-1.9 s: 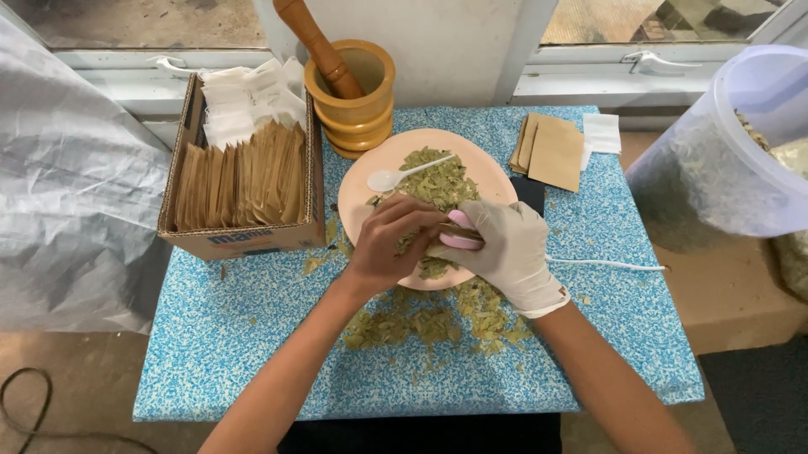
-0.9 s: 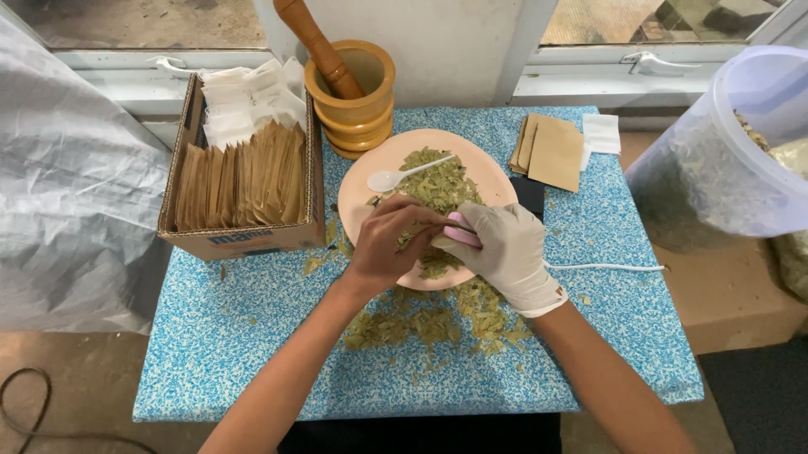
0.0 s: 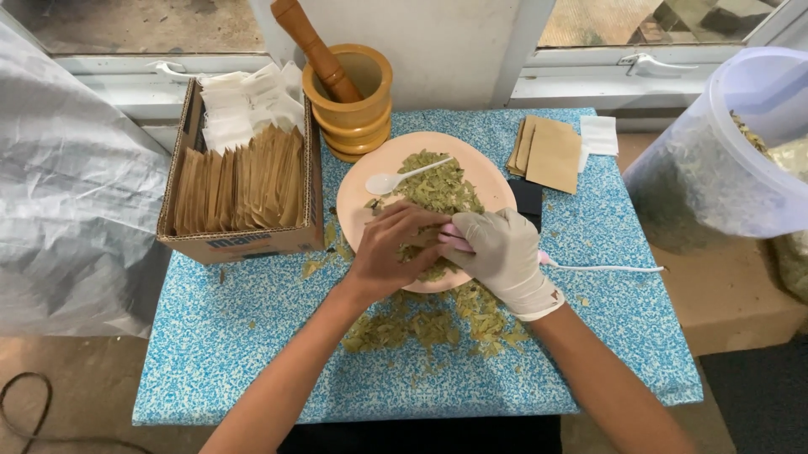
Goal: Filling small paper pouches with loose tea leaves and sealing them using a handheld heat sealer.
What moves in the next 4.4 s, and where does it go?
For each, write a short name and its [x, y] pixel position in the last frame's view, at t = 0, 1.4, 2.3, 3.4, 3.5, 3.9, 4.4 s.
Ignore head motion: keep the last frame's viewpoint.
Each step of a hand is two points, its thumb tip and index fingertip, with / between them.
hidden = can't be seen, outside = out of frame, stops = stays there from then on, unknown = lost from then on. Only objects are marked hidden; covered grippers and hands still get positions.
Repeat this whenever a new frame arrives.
brown paper pouch: [438, 232] [428, 235] [421, 230] [425, 219] [424, 218] [424, 215] [416, 216]
left hand: [447, 245]/[449, 218] [446, 241]/[446, 218] [443, 237]/[435, 215] [425, 226]/[438, 213] [426, 224]/[439, 210] [423, 220]/[434, 208] [415, 210]/[413, 181]
right hand: [448, 232]/[468, 243] [435, 239]/[452, 218] [437, 240]/[443, 214] [436, 234]/[453, 205] stops

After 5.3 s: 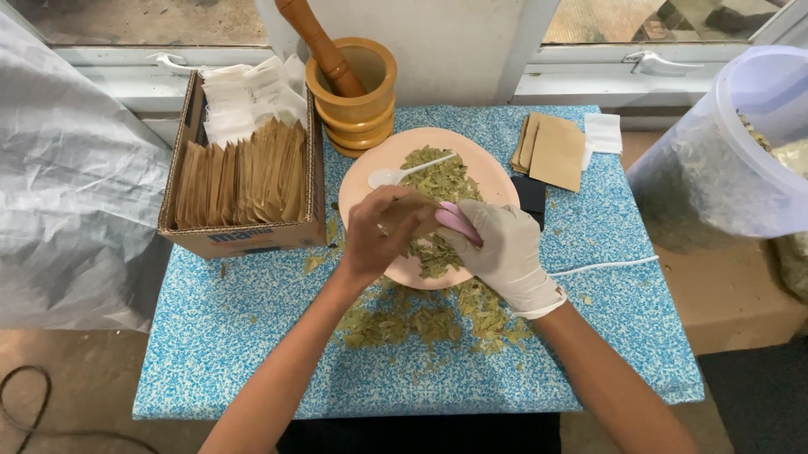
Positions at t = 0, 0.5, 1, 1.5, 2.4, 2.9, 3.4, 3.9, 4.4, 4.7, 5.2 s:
pink handheld heat sealer: [457, 222] [451, 226] [451, 227] [449, 228] [456, 221] [453, 221] [457, 225] [457, 225] [461, 223] [463, 220] [480, 210]
brown paper pouch: [415, 216] [412, 223] [413, 223] [412, 227] [416, 218] [417, 219] [426, 226] [425, 227] [428, 231] [429, 230] [438, 222]
left hand: [434, 204]/[424, 187] [435, 213]/[421, 201] [418, 200]/[413, 195] [414, 200]/[414, 205] [435, 220]/[426, 209] [437, 219]/[434, 211] [448, 225]/[432, 235] [438, 227]/[432, 234] [439, 224]/[426, 236] [440, 225]/[439, 223] [432, 231]/[428, 223]
right hand: [448, 232]/[455, 221] [442, 236]/[453, 231] [440, 233]/[456, 236] [440, 233]/[458, 240] [447, 232]/[453, 205] [443, 235]/[453, 221] [440, 232]/[456, 226] [442, 235]/[455, 221] [447, 235]/[461, 221] [449, 232]/[463, 228] [467, 213]/[477, 214]

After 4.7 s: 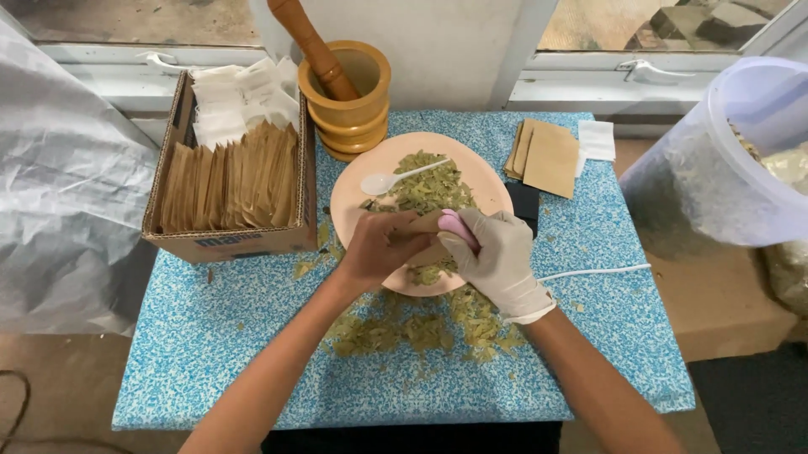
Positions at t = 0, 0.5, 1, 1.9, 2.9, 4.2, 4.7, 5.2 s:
pink handheld heat sealer: [456, 226] [473, 216] [471, 211] [465, 218] [457, 231] stops
left hand: [432, 231]/[431, 229] [424, 237]/[421, 228] [419, 226]/[407, 244] [424, 231]/[419, 206] [426, 233]/[426, 230] [416, 218]/[397, 231] stops
right hand: [441, 238]/[455, 234] [459, 220]/[470, 220] [458, 215]/[473, 220] [450, 232]/[466, 221] [443, 239]/[460, 242] [440, 242]/[460, 232] [444, 238]/[457, 216] [445, 239]/[457, 215]

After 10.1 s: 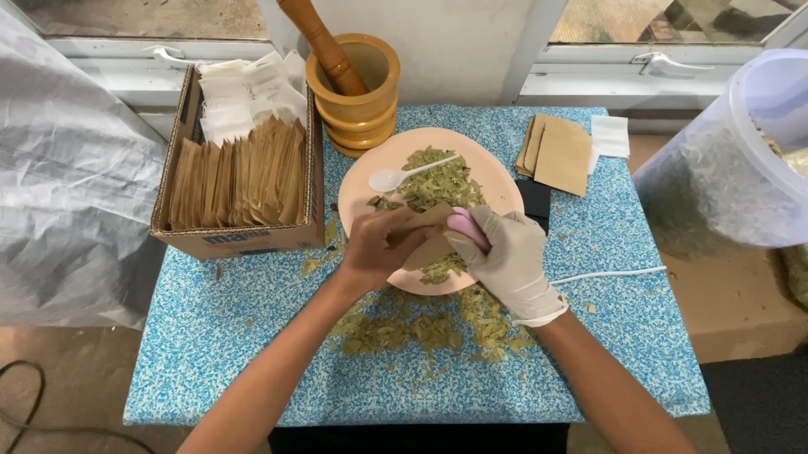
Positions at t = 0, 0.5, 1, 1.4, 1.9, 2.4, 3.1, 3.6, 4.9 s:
left hand: [434, 227]/[415, 235] [434, 224]/[421, 231] [432, 225]/[417, 233] [434, 228]/[420, 236] [434, 231]/[423, 237] [434, 230]/[428, 236] [436, 229]/[424, 239] [434, 232]/[430, 235] [433, 230]/[432, 233]

